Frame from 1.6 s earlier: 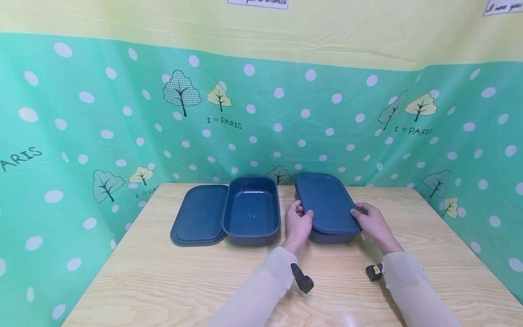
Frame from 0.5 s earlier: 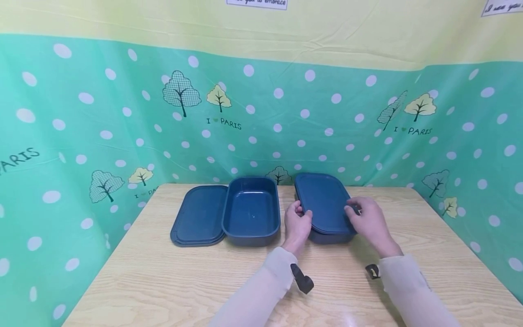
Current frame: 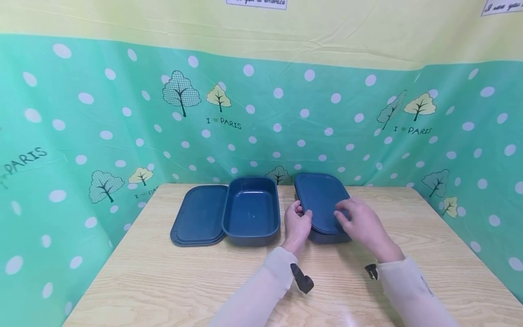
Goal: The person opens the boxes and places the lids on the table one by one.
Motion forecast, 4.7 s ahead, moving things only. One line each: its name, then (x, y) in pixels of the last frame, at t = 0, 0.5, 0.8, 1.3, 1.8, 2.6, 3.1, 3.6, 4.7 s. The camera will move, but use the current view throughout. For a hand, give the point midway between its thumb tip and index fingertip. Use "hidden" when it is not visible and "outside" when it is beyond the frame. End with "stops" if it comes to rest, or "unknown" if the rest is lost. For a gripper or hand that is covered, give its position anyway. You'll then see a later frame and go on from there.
dark blue plastic lid: (327, 203) (327, 203) (327, 203) (328, 202) (328, 203) (329, 201) (330, 200) (332, 198) (336, 190)
right hand: (334, 213) (322, 227) (322, 231) (321, 233) (323, 233) (326, 231) (330, 228) (332, 226) (344, 217)

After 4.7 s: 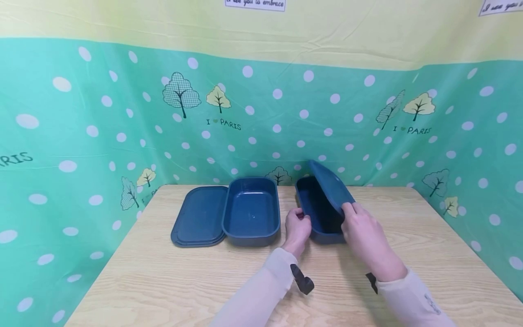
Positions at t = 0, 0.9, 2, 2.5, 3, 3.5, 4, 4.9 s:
dark blue plastic lid: (335, 190) (339, 186) (348, 189) (350, 188) (353, 187) (357, 186) stops
right hand: (343, 217) (353, 210) (366, 204) (369, 204) (373, 202) (377, 199) (381, 200) (385, 198)

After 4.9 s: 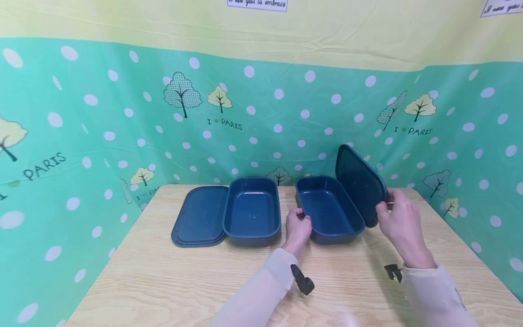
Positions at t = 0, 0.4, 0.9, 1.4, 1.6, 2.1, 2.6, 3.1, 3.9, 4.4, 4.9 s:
dark blue plastic lid: (361, 185) (362, 185) (363, 185) (364, 185) (364, 185) (366, 186) (368, 186) (370, 187) (371, 188) stops
right hand: (386, 198) (387, 198) (389, 198) (391, 197) (392, 197) (395, 197) (396, 198) (399, 199) (401, 203) stops

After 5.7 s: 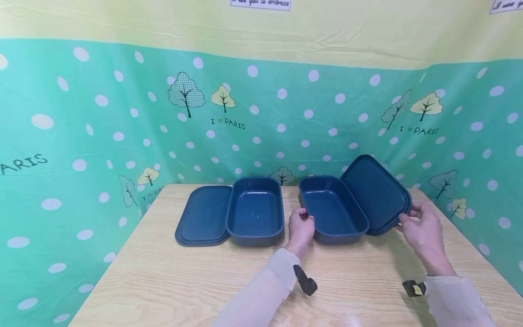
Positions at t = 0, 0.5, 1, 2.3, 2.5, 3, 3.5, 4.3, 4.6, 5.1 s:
dark blue plastic lid: (376, 194) (376, 197) (376, 199) (376, 201) (377, 201) (378, 202) (380, 203) (381, 205) stops
right hand: (405, 211) (405, 213) (405, 215) (404, 219) (407, 218) (410, 218) (415, 219) (418, 222) (419, 223) (420, 226)

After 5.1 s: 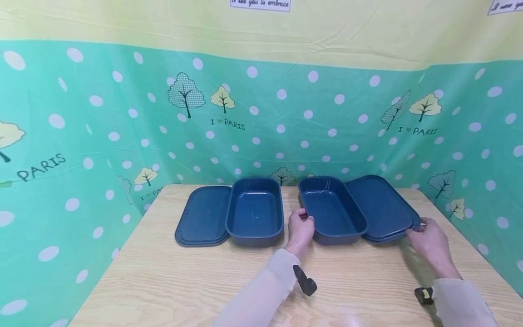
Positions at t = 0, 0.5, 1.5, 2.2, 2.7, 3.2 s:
right hand: (419, 226) (419, 229) (415, 235) (414, 241) (413, 242) unknown

